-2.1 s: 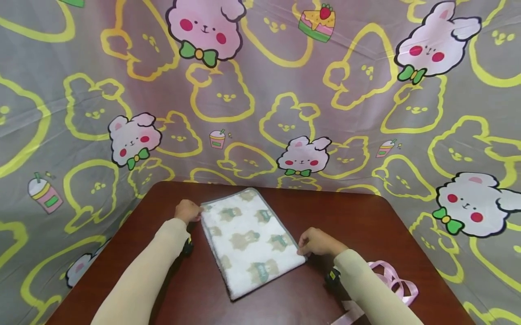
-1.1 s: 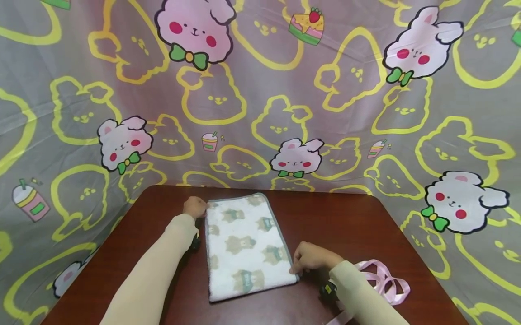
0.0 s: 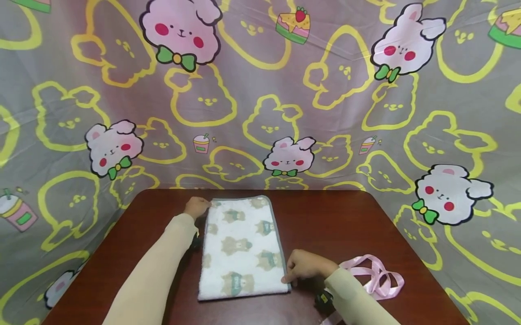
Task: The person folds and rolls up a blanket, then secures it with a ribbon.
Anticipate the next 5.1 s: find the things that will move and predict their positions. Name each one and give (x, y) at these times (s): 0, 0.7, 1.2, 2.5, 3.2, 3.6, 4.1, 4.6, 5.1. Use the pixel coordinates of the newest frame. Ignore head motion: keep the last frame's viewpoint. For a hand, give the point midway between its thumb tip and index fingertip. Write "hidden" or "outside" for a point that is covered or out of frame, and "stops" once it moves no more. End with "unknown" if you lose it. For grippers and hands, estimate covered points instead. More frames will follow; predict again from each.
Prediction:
left hand: (209, 206) (219, 247) (219, 298) (202, 291) (206, 269) (206, 264) (208, 262) (211, 258) (212, 255)
right hand: (289, 284) (278, 280) (278, 293) (283, 283) (282, 266) (279, 259) (279, 255) (277, 249) (277, 249)

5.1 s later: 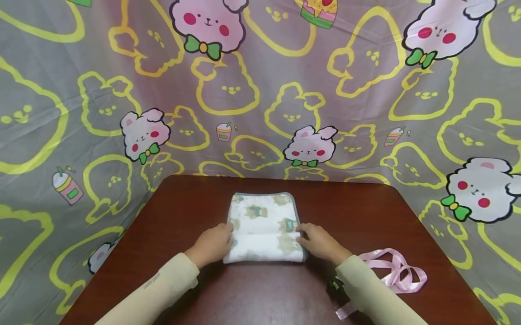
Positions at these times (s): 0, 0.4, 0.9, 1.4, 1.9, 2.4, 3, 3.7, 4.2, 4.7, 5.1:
left hand: (232, 239) (258, 258) (258, 257) (237, 250) (229, 254) (228, 250) (231, 242) (230, 238) (230, 236) (230, 236) (250, 245)
right hand: (295, 237) (275, 251) (275, 254) (294, 251) (297, 251) (299, 252) (299, 247) (298, 236) stops

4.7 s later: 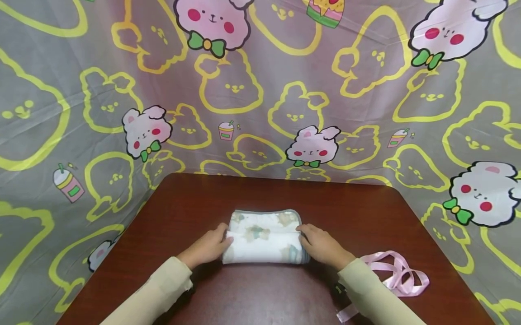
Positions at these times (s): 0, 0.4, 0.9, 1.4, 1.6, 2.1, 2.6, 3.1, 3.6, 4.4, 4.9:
left hand: (231, 236) (251, 246) (250, 248) (242, 252) (240, 249) (239, 253) (242, 247) (239, 234) (239, 228) (253, 227) (264, 234)
right hand: (297, 234) (297, 238) (281, 250) (291, 251) (295, 250) (296, 250) (297, 247) (299, 236) (297, 222) (285, 221) (274, 234)

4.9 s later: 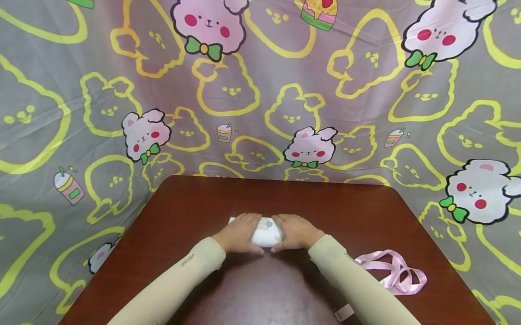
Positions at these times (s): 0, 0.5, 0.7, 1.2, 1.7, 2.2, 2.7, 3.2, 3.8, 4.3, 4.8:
white bear-print blanket: (266, 232) (267, 233) (267, 232) (268, 232) (268, 231) (269, 231) (268, 236) (269, 241) (274, 243) stops
left hand: (262, 235) (260, 239) (257, 237) (251, 239) (237, 217) (235, 224) (236, 243) (243, 262) (256, 273) (259, 274) (254, 270)
right hand: (272, 234) (274, 237) (279, 234) (284, 236) (301, 216) (300, 223) (297, 214) (288, 209) (280, 205) (278, 205) (290, 207)

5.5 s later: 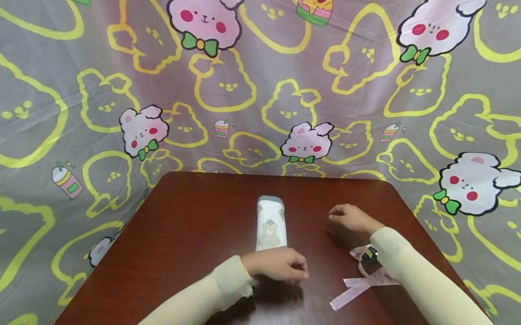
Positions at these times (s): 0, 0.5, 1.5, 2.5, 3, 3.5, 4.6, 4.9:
pink satin ribbon: (368, 274) (368, 274) (379, 268) (338, 211) (311, 216) (289, 220) (294, 198) (289, 209)
left hand: (306, 281) (331, 295) (334, 291) (230, 191) unknown
right hand: (329, 216) (357, 231) (389, 247) (384, 222) (382, 221) (346, 231) (366, 222) (378, 218)

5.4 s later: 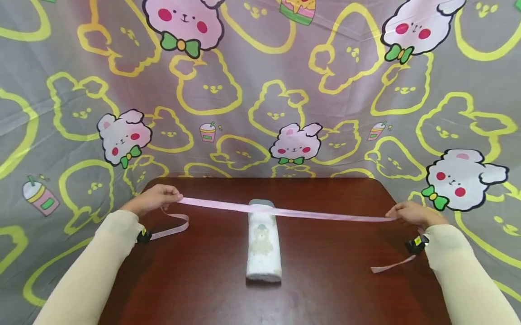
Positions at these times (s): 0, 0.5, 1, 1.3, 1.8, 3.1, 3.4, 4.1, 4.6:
pink satin ribbon: (277, 212) (276, 231) (268, 217) (268, 204) (267, 192) (277, 204) (277, 205) (278, 207) (279, 210)
left hand: (180, 200) (183, 206) (167, 198) (162, 198) (163, 194) (205, 204) (212, 213) (213, 216) (213, 220)

